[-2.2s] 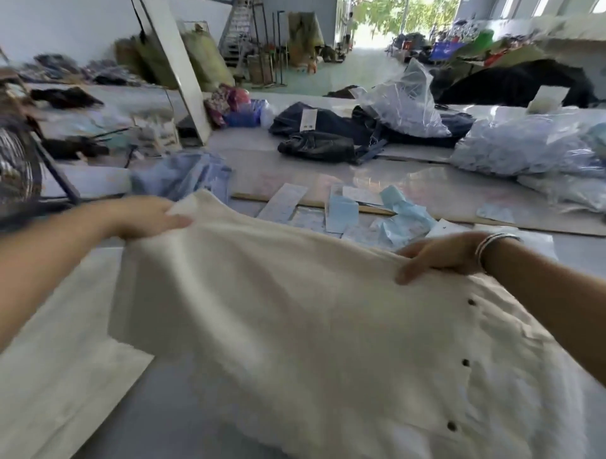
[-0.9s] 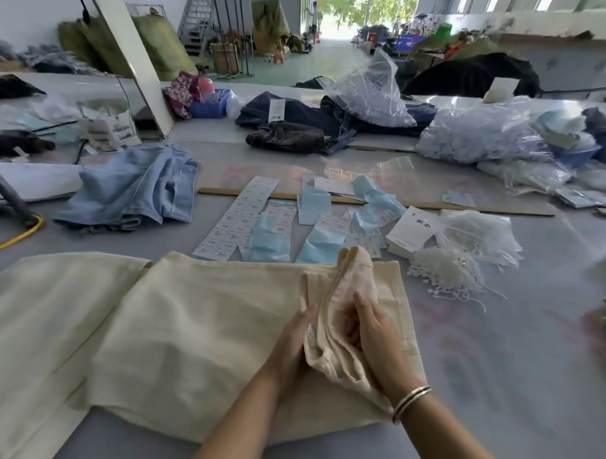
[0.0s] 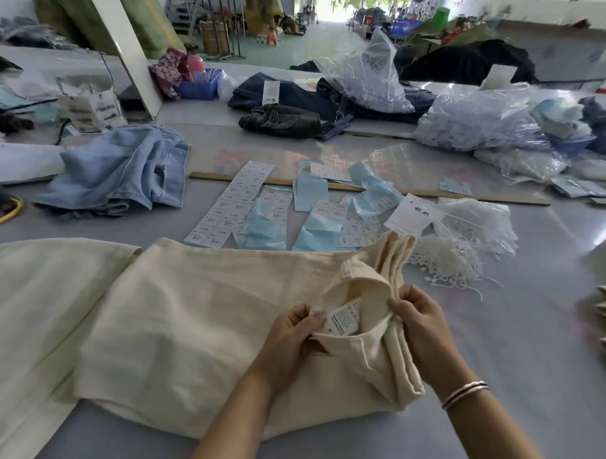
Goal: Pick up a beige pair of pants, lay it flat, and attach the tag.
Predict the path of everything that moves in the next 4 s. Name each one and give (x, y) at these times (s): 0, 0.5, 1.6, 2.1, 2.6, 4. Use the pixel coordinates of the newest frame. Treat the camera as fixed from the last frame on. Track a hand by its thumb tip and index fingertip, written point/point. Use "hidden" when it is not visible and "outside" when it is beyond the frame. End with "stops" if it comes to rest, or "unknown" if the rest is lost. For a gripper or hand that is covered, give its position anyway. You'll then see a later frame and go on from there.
beige pants: (241, 333) (273, 336) stops
white paper hang tag: (412, 216) (412, 216) (408, 210) (403, 211) (310, 252) hidden
left hand: (327, 314)/(335, 314) (332, 296)/(339, 291) (342, 348)/(346, 323) (344, 325)/(351, 304) (309, 229)/(311, 237) (313, 255)/(314, 248)
right hand: (384, 301)/(394, 307) (451, 313)/(437, 320) (389, 225)/(395, 230) (394, 222)/(400, 234) (319, 256)/(320, 258) (339, 217)/(340, 210)

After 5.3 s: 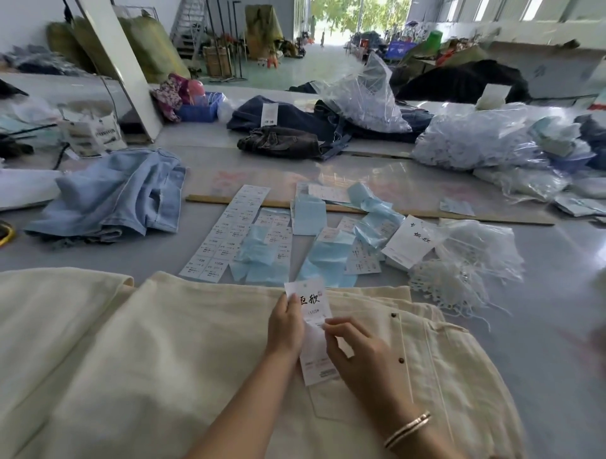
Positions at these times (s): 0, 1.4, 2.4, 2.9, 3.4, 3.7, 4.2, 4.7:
white paper hang tag: (313, 330) (321, 343) (321, 343) (320, 338) (305, 329) (305, 337) (313, 337) (317, 344)
white string tag fastener: hidden (427, 273) (372, 283) (368, 273) (331, 309) (328, 304) (333, 307) (331, 311)
left hand: (293, 294)/(306, 300) (358, 279)/(363, 274) (366, 272)/(357, 289) (336, 295)/(309, 282) (301, 294)/(313, 308) (302, 303)/(322, 301) (308, 307)/(327, 308) (331, 308)/(341, 306)
right hand: (328, 334)/(323, 330) (423, 276)/(424, 274) (378, 278)/(360, 282) (364, 281)/(353, 283) (334, 303)/(330, 320) (332, 299)/(325, 320) (338, 305)/(334, 320) (336, 309)/(339, 328)

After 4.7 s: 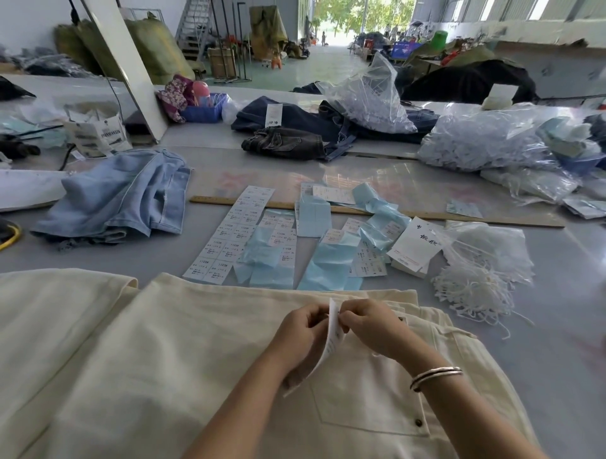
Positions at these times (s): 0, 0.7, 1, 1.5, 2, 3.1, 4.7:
white paper hang tag: (322, 348) (347, 372) (370, 386) (444, 399) (424, 402) (435, 374) (424, 385)
small white sticker label: hidden (348, 373) (373, 384) hidden hidden hidden hidden
white string tag fastener: (336, 315) (371, 306) (392, 314) (471, 344) (447, 319) (468, 318) (446, 317)
left hand: (337, 312)/(347, 310) (373, 301)/(370, 299) (392, 300)/(390, 300) (450, 312)/(439, 314) (443, 314)/(438, 309) (453, 312)/(461, 316) (445, 319)/(449, 315)
right hand: (341, 313)/(344, 332) (373, 303)/(365, 293) (394, 317)/(388, 322) (467, 340)/(466, 346) (445, 321)/(443, 321) (483, 317)/(489, 313) (448, 326)/(453, 323)

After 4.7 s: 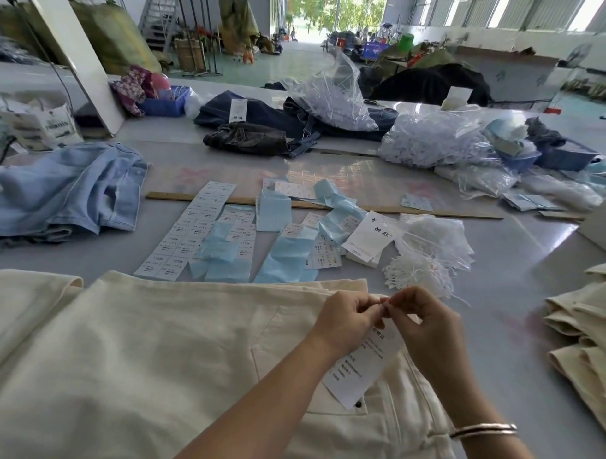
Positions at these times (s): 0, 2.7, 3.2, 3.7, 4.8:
beige pants: (26, 303) outside (144, 354) (242, 351) (202, 366)
left hand: (384, 303)/(389, 300) (42, 176)/(19, 182) unknown

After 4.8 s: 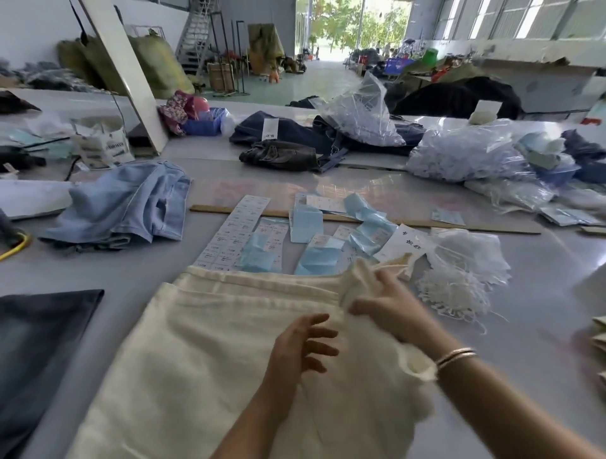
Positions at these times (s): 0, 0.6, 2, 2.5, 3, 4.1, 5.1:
beige pants: (251, 364) (231, 371) (231, 370) (230, 371) (286, 374) (294, 354) (294, 354)
white paper hang tag: (402, 246) (402, 246) (402, 246) (402, 246) (402, 246) (393, 240) (257, 308)
left hand: (321, 319)/(330, 321) (310, 352)/(332, 342) (316, 390)/(336, 346) (319, 384)/(343, 344) (312, 335)/(310, 306) (308, 340)/(310, 324) (266, 286)/(264, 273)
right hand: (350, 304)/(358, 283) (310, 320)/(324, 342) (354, 347)/(350, 352) (370, 348)/(361, 343) (476, 390)/(459, 385) (384, 262)/(395, 269) (276, 251)/(275, 246)

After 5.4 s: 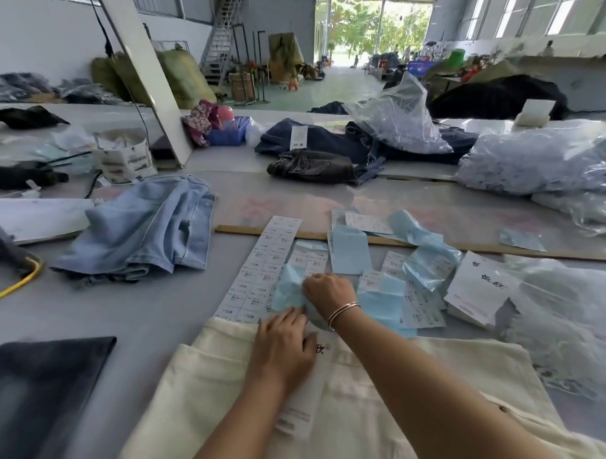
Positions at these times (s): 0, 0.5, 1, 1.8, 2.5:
white paper hang tag: (306, 386) (308, 384) (306, 385) (303, 381) outside
small white sticker label: hidden hidden hidden (384, 250) (411, 352)
left hand: (312, 327)/(307, 302) (307, 332)/(304, 336) (309, 330)/(308, 319) (304, 325)/(304, 312) (352, 375)/(353, 358)
right hand: (308, 279)/(310, 283) (307, 292)/(304, 288) (307, 287)/(309, 290) (392, 242)/(386, 246) (434, 377)/(428, 377)

